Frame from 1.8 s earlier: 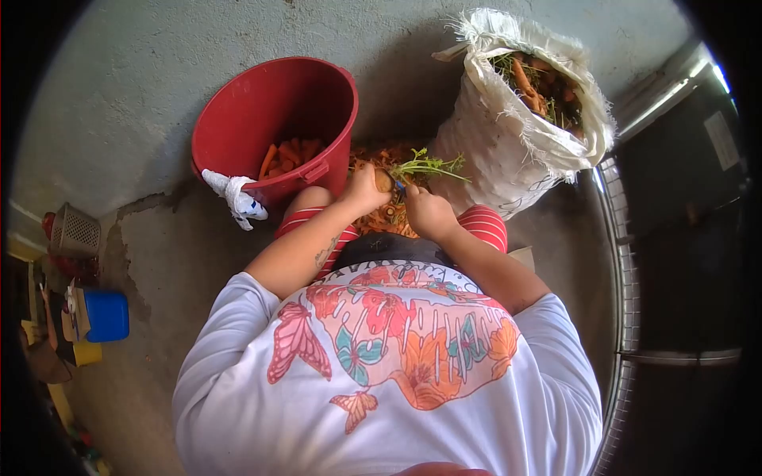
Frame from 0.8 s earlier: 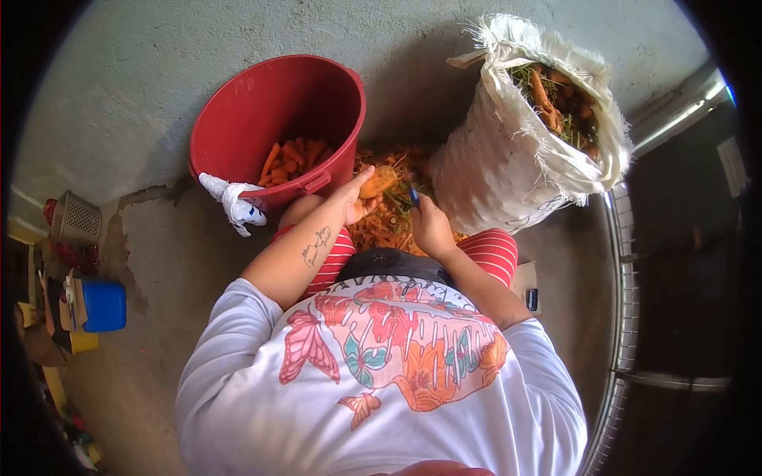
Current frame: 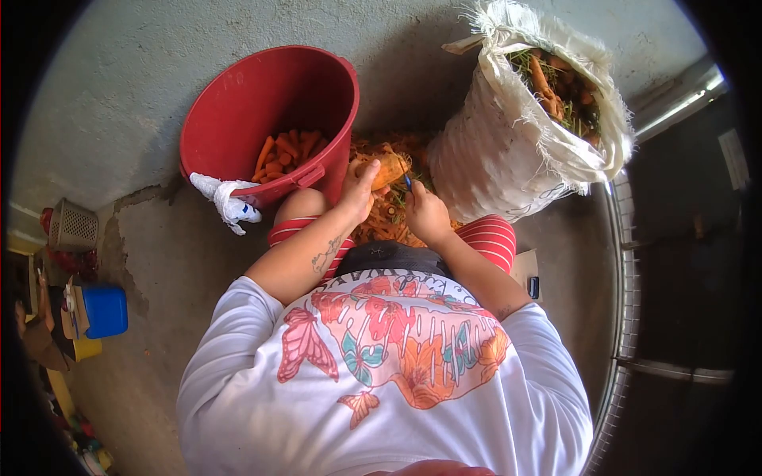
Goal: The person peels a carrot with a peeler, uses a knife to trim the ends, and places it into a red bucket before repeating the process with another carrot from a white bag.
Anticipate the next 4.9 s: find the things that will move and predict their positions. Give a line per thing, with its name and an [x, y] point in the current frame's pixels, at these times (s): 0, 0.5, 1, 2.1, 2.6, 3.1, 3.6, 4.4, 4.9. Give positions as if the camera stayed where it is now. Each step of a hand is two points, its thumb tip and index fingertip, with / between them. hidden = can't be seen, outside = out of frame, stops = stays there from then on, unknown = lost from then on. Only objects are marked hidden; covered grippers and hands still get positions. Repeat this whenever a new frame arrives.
short thick carrot: [386, 170] [384, 175] [384, 186] [379, 208] [379, 208] [386, 211] [384, 212] [372, 190] [383, 216]
blue-handled knife: [407, 178] [481, 171] [493, 244] [486, 241] stops
green peeler: hidden hidden hidden [404, 208] [400, 205] [409, 203] [409, 200] [419, 181] [408, 193]
left hand: [376, 161]/[376, 164] [367, 160]/[379, 165] [372, 174]/[394, 184] [377, 189]/[393, 205] [375, 189]/[393, 202] [384, 188]/[401, 204] [384, 188]/[399, 207] [362, 168]/[382, 183] [381, 187]/[395, 205]
right hand: [410, 196]/[414, 188] [482, 190]/[485, 189] [488, 268]/[506, 240] [414, 182]/[409, 179] [406, 188]/[406, 182] [421, 178]/[419, 178] [422, 176]/[418, 178] [433, 162]/[430, 159] [419, 169]/[416, 168]

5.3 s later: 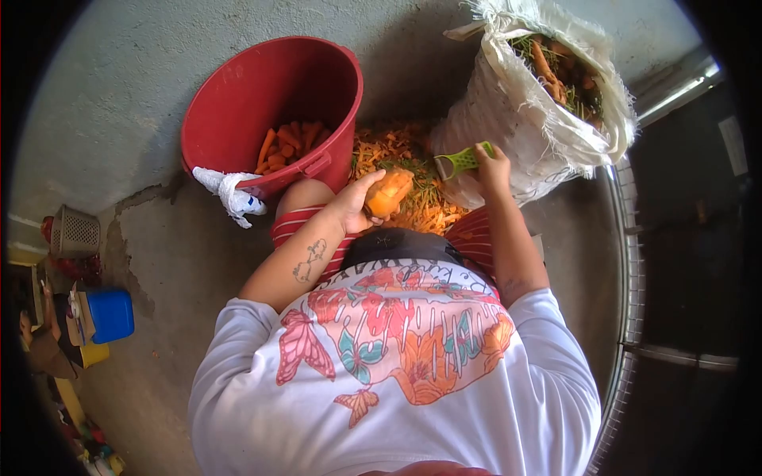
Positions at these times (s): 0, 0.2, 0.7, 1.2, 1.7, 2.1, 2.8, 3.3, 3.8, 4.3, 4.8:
short thick carrot: [388, 193] [390, 191] [389, 189] [390, 194] [388, 188] [390, 193] [381, 178] [386, 191] [389, 193] [386, 186] [389, 191]
green peeler: [463, 159] [440, 165] [412, 183] [441, 166] [408, 185] [429, 174] [452, 153] [414, 179] [428, 167] [417, 175] [408, 181]
left hand: [382, 171]/[399, 188] [383, 171]/[400, 186] [384, 168]/[399, 182] [382, 170]/[398, 185] [380, 171]/[396, 180] [381, 172]/[400, 185] [368, 160]/[388, 173] [377, 172]/[395, 183] [379, 173]/[399, 188] [375, 167]/[394, 177] [380, 175]/[396, 184]
right hand: [470, 145]/[469, 145] [456, 144]/[445, 144] [427, 158]/[423, 158] [454, 146]/[450, 148] [423, 164]/[421, 164] [443, 152]/[437, 153] [470, 139]/[463, 143] [426, 153]/[422, 155] [440, 145]/[436, 147] [434, 150]/[431, 153] [422, 157]/[422, 162]

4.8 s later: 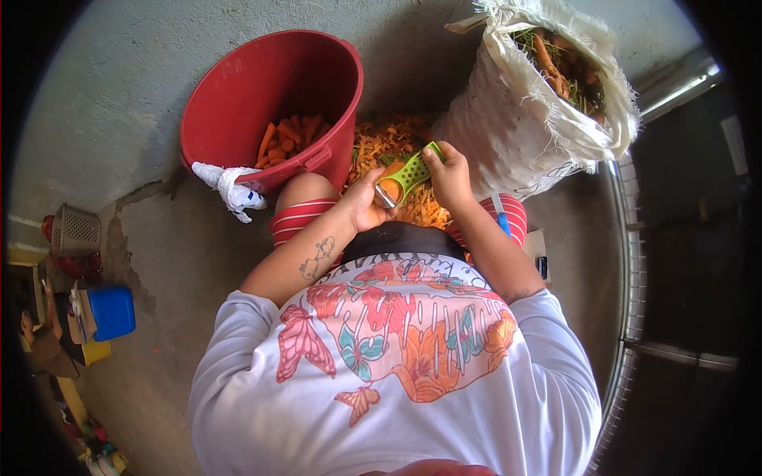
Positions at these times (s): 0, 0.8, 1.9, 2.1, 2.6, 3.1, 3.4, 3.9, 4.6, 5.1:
green peeler: [410, 175] [462, 154] [441, 161] [466, 149] [456, 137] [477, 146] [414, 177] [411, 180] [439, 157] [411, 182]
left hand: [381, 168]/[397, 178] [372, 155]/[397, 171] [383, 167]/[401, 183] [374, 163]/[397, 177] [376, 166]/[401, 181] [378, 162]/[394, 171] [379, 163]/[395, 171] [384, 168]/[403, 180] [373, 160]/[390, 167] [384, 170]/[401, 177]
right hand: [424, 150]/[423, 156] [479, 138]/[476, 142] [458, 138]/[459, 136] [487, 132]/[483, 135] [486, 138]/[474, 135] [480, 138]/[476, 130] [423, 165]/[426, 160] [422, 165]/[424, 162] [450, 148]/[451, 145] [418, 167]/[420, 162]

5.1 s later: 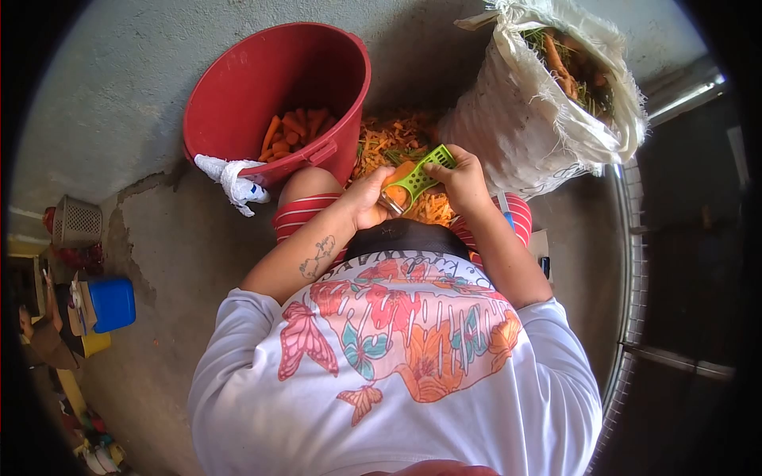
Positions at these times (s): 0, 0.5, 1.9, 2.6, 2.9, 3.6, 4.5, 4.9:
green peeler: [418, 180] [472, 147] [465, 156] [431, 174] [422, 180] [452, 152] [421, 182] [419, 181]
left hand: [390, 166]/[408, 174] [380, 161]/[397, 172] [385, 162]/[406, 176] [385, 160]/[405, 171] [392, 163]/[410, 172] [376, 149]/[400, 163] [394, 164]/[411, 174] [392, 162]/[409, 174]
right hand: [426, 165]/[427, 159] [480, 137]/[482, 137] [477, 148]/[478, 147] [445, 160]/[446, 158] [433, 167]/[436, 166] [462, 143]/[458, 139] [434, 167]/[434, 167] [434, 172]/[440, 176]

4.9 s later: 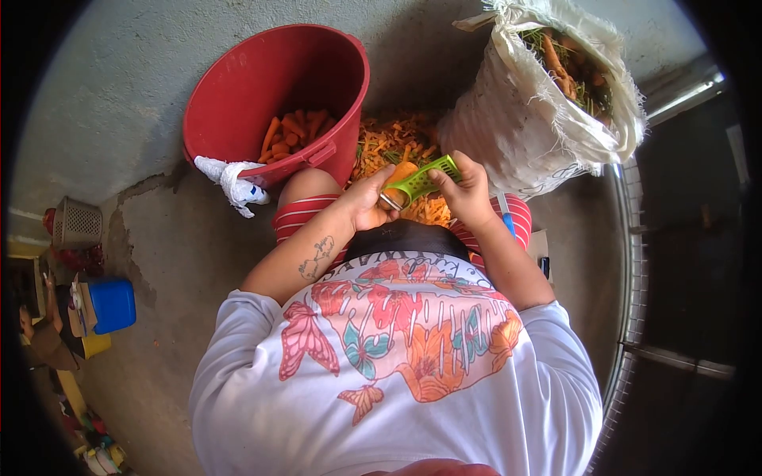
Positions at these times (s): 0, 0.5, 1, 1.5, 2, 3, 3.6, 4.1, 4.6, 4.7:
green peeler: [418, 182] [424, 184] [426, 185] [419, 188] [471, 142] [420, 182] [448, 148] [417, 182] stops
left hand: [391, 163]/[408, 175] [396, 167]/[411, 179] [398, 168]/[412, 181] [395, 166]/[411, 179] [378, 156]/[400, 174] [389, 168]/[407, 176] [378, 152]/[400, 163] [385, 160]/[404, 167] [393, 166]/[411, 174] [390, 167]/[409, 174]
right hand: [432, 172]/[439, 176] [437, 166]/[436, 164] [441, 166]/[438, 164] [432, 169]/[432, 168] [484, 134]/[485, 131] [436, 163]/[435, 163] [462, 141]/[454, 139] [433, 164]/[435, 164] [434, 166]/[435, 169] [433, 169]/[437, 173]

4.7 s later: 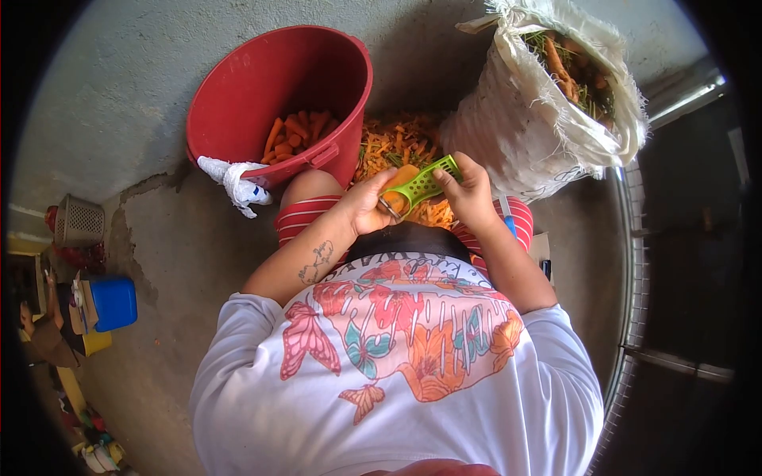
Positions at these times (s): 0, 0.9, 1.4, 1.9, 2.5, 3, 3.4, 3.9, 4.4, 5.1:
short thick carrot: [399, 188] [391, 187] [395, 185] [392, 188] [400, 196] [381, 173] [393, 174] [397, 194] [398, 200] [390, 187]
green peeler: [420, 186] [463, 158] [433, 179] [419, 186] [480, 149] [462, 158] [442, 180] [419, 188] [430, 189] [457, 138]
left hand: [393, 169]/[411, 176] [382, 163]/[401, 178] [385, 164]/[404, 176] [381, 168]/[403, 178] [388, 172]/[408, 183] [374, 163]/[402, 164] [373, 158]/[398, 163] [392, 170]/[411, 179] [393, 175]/[414, 188] [381, 168]/[407, 182]
right hand: [435, 172]/[439, 175] [475, 145]/[474, 146] [446, 164]/[447, 164] [430, 171]/[432, 171] [492, 137]/[493, 139] [480, 148]/[476, 147] [453, 169]/[454, 165] [430, 176]/[433, 174] [445, 173]/[446, 173] [472, 138]/[466, 133]

